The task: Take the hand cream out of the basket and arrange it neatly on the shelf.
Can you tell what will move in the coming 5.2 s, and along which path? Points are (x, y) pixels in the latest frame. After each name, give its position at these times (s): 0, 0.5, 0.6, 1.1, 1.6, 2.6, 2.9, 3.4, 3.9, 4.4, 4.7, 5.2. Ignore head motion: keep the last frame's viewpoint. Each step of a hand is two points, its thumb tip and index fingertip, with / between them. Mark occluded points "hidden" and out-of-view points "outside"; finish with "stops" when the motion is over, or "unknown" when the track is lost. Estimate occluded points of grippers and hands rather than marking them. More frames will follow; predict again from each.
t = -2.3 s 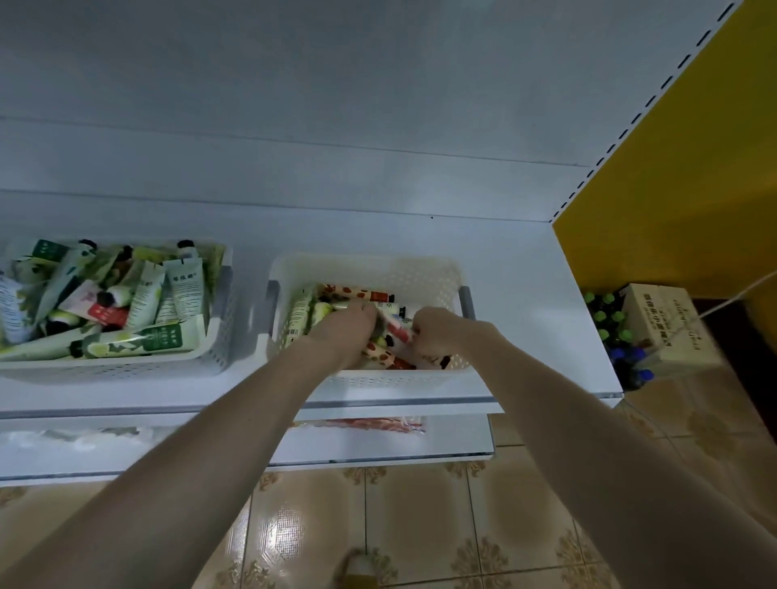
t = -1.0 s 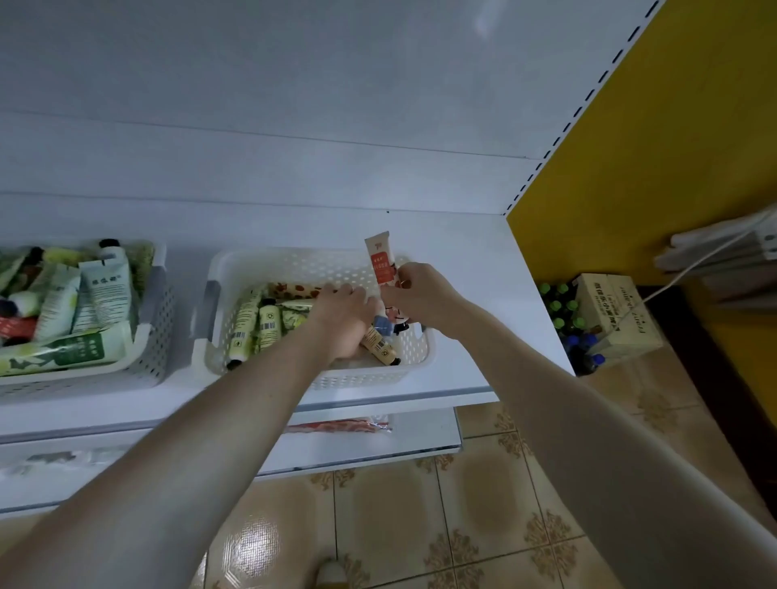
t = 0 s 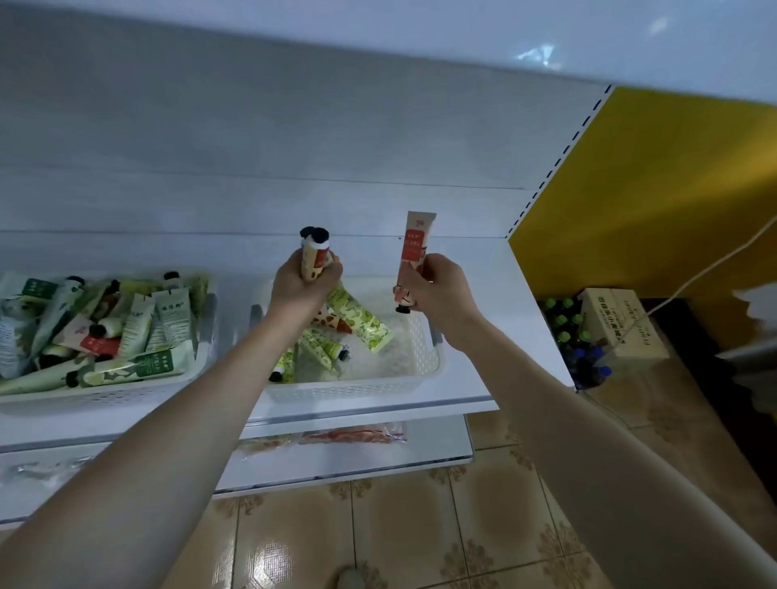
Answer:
pink hand cream tube: (413, 259) (359, 302) (347, 339) hidden hidden outside outside outside outside outside outside outside
cream and red patterned tube: (316, 259) (244, 282) (207, 303) hidden hidden hidden hidden hidden outside outside outside outside
pale green and blue tube: (306, 242) (270, 275) (241, 297) hidden hidden hidden outside outside outside outside outside outside
left hand: (338, 258)/(332, 262) (305, 286)/(292, 271) (293, 305)/(268, 298) unknown
right hand: (403, 270)/(408, 283) (360, 326)/(358, 309) (345, 376)/(341, 349) unknown

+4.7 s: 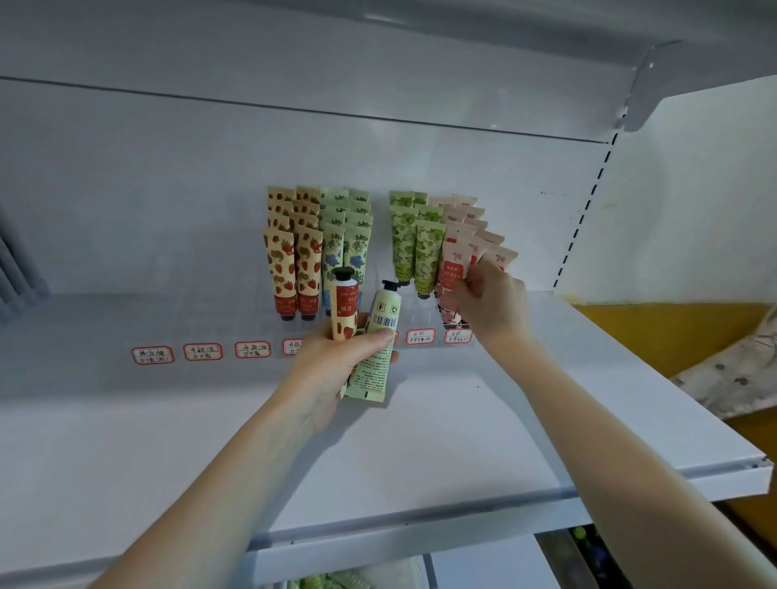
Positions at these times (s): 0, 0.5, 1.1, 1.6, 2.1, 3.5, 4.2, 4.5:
pink hand cream tube: (453, 279) (459, 281) (461, 281) (461, 282) (468, 277) stops
cream and red patterned tube: (345, 317) (345, 319) (343, 318) (346, 320) (312, 319) (252, 314) (300, 337) (306, 365)
pale green and blue tube: (376, 342) (377, 344) (376, 344) (378, 344) (393, 330) (336, 283) (332, 270) (332, 270)
left hand: (394, 332)/(385, 316) (396, 333)/(387, 318) (394, 332)/(385, 317) (396, 337)/(387, 319) (359, 321)/(356, 318) (277, 316)/(282, 331) (306, 342)/(305, 334) (319, 359)/(309, 353)
right hand: (462, 277)/(465, 290) (466, 278)/(472, 290) (467, 277)/(470, 294) (467, 269)/(468, 286) (427, 297)/(423, 292) (335, 287)/(353, 305) (344, 280)/(339, 279) (330, 372)/(326, 359)

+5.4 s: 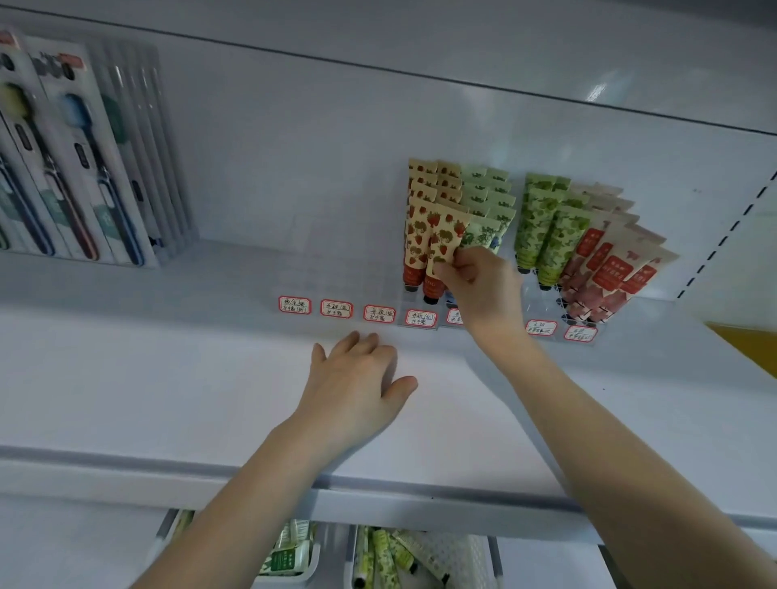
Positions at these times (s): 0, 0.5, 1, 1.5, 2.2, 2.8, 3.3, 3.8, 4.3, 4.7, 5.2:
pale green and blue tube: hidden hidden hidden hidden hidden hidden (424, 541) (432, 529) outside outside (546, 283)
lime green patterned tube: hidden hidden hidden hidden hidden hidden hidden (417, 550) outside outside (408, 349)
lime green patterned tube: hidden hidden hidden hidden hidden hidden hidden hidden (390, 547) (426, 578) (372, 265)
lime green patterned tube: hidden hidden hidden hidden hidden hidden hidden (395, 543) outside outside (372, 367)
left hand: (412, 374)/(384, 380) (411, 374)/(385, 378) (411, 372)/(384, 377) (412, 367)/(384, 382) outside (390, 570)/(377, 575) (414, 560)/(394, 561) (402, 540)/(395, 532) outside/(408, 579) outside (416, 331)/(403, 297)
right hand: (442, 260)/(447, 270) (445, 267)/(457, 290) (441, 266)/(451, 279) (447, 272)/(464, 301) (537, 549)/(531, 564) (458, 562)/(457, 580) (439, 563)/(444, 550) (443, 554)/(445, 552) outside outside (531, 293)/(535, 296)

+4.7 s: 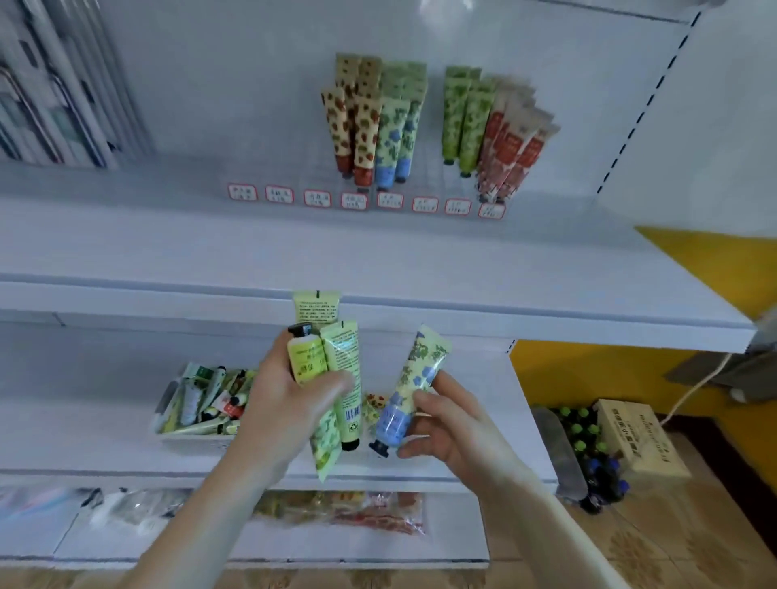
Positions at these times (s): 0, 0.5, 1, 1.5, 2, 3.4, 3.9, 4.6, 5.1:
pale green and blue tube: (409, 391) (429, 134) (425, 134) (411, 141) (406, 141) (399, 91) stops
lime green patterned tube: (345, 384) (314, 185) (326, 141) (328, 140) (332, 144) (325, 156) (338, 175) (457, 130) (465, 130)
lime green patterned tube: (318, 317) (274, 108) (296, 73) (297, 71) (302, 77) (270, 55) (310, 81) (347, 146) (349, 149)
lime green patterned tube: (316, 401) (283, 194) (300, 147) (303, 147) (309, 151) (273, 124) (307, 140) (326, 168) (327, 168)
left hand: (363, 371)/(341, 343) (317, 167)/(301, 133) (330, 125)/(319, 100) (337, 127)/(321, 97) (341, 130)/(325, 101) (315, 83)/(307, 71) (351, 121)/(327, 92) (365, 140)/(363, 126) (372, 142)/(367, 128)
right hand: (407, 397)/(394, 382) (421, 147)/(426, 151) (424, 149)/(426, 156) (411, 153)/(417, 166) (406, 153)/(414, 164) (327, 175)/(313, 189) (333, 175)/(339, 160) (461, 115)/(469, 122) (475, 113)/(481, 123)

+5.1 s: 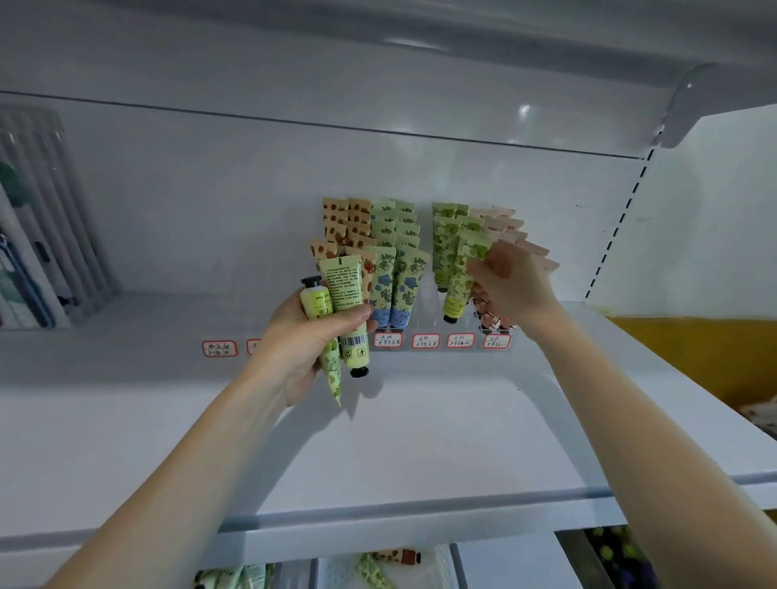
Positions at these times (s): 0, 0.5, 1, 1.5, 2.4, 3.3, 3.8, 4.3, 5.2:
lime green patterned tube: (465, 276) (453, 256) (448, 265) (450, 267) hidden hidden (454, 258) stops
lime green patterned tube: (348, 316) (384, 321) (381, 327) (383, 331) (404, 328) (452, 273) (472, 278) (473, 279) (481, 290)
lime green patterned tube: (324, 339) (361, 342) (360, 345) (361, 348) (374, 345) (359, 355) (364, 359) (370, 355) (454, 266)
left hand: (376, 312)/(365, 288) (407, 316)/(396, 292) (403, 320)/(399, 301) (404, 322)/(398, 304) (437, 321)/(408, 297) (405, 318)/(382, 310) (380, 299)/(378, 317) (388, 297)/(393, 309) (428, 265)/(431, 249)
right hand: (475, 260)/(483, 270) (467, 237)/(465, 224) (469, 234)/(462, 244) (471, 229)/(466, 239) (412, 265)/(417, 271) (465, 245)/(469, 248) (483, 247)/(481, 239) (497, 238)/(493, 243) (489, 269)/(488, 273)

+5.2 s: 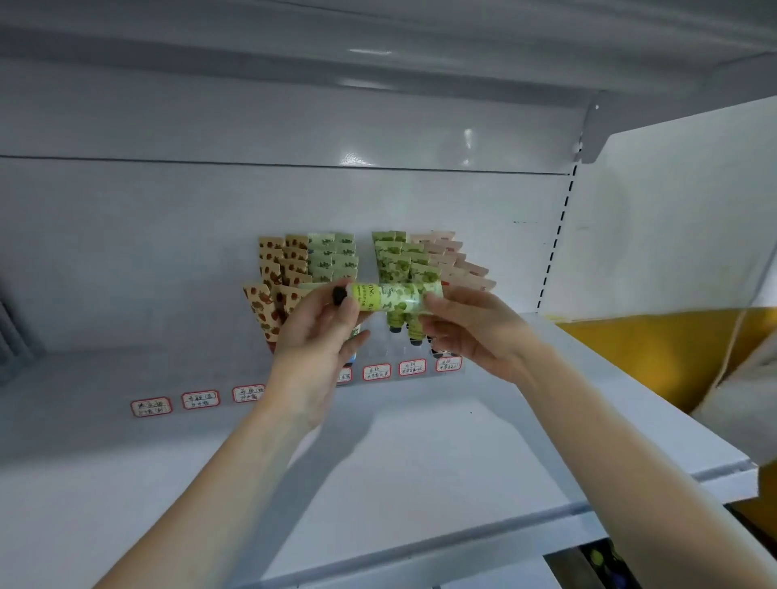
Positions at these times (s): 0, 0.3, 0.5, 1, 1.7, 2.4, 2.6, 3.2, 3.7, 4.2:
lime green patterned tube: (388, 296) (407, 276) (404, 291) (401, 305) (400, 311) (400, 311) (400, 311) hidden hidden hidden
cream and red patterned tube: hidden hidden hidden hidden outside outside outside outside outside (357, 588)
left hand: (357, 300)/(359, 283) (422, 428)/(399, 393) (419, 441)/(407, 412) (416, 441)/(404, 420) (413, 430)/(390, 452) outside outside outside/(359, 588) outside outside
right hand: (422, 297)/(422, 301) (433, 245)/(428, 253) (414, 255)/(417, 263) (405, 264)/(401, 263) (399, 297)/(397, 311) outside outside outside outside outside

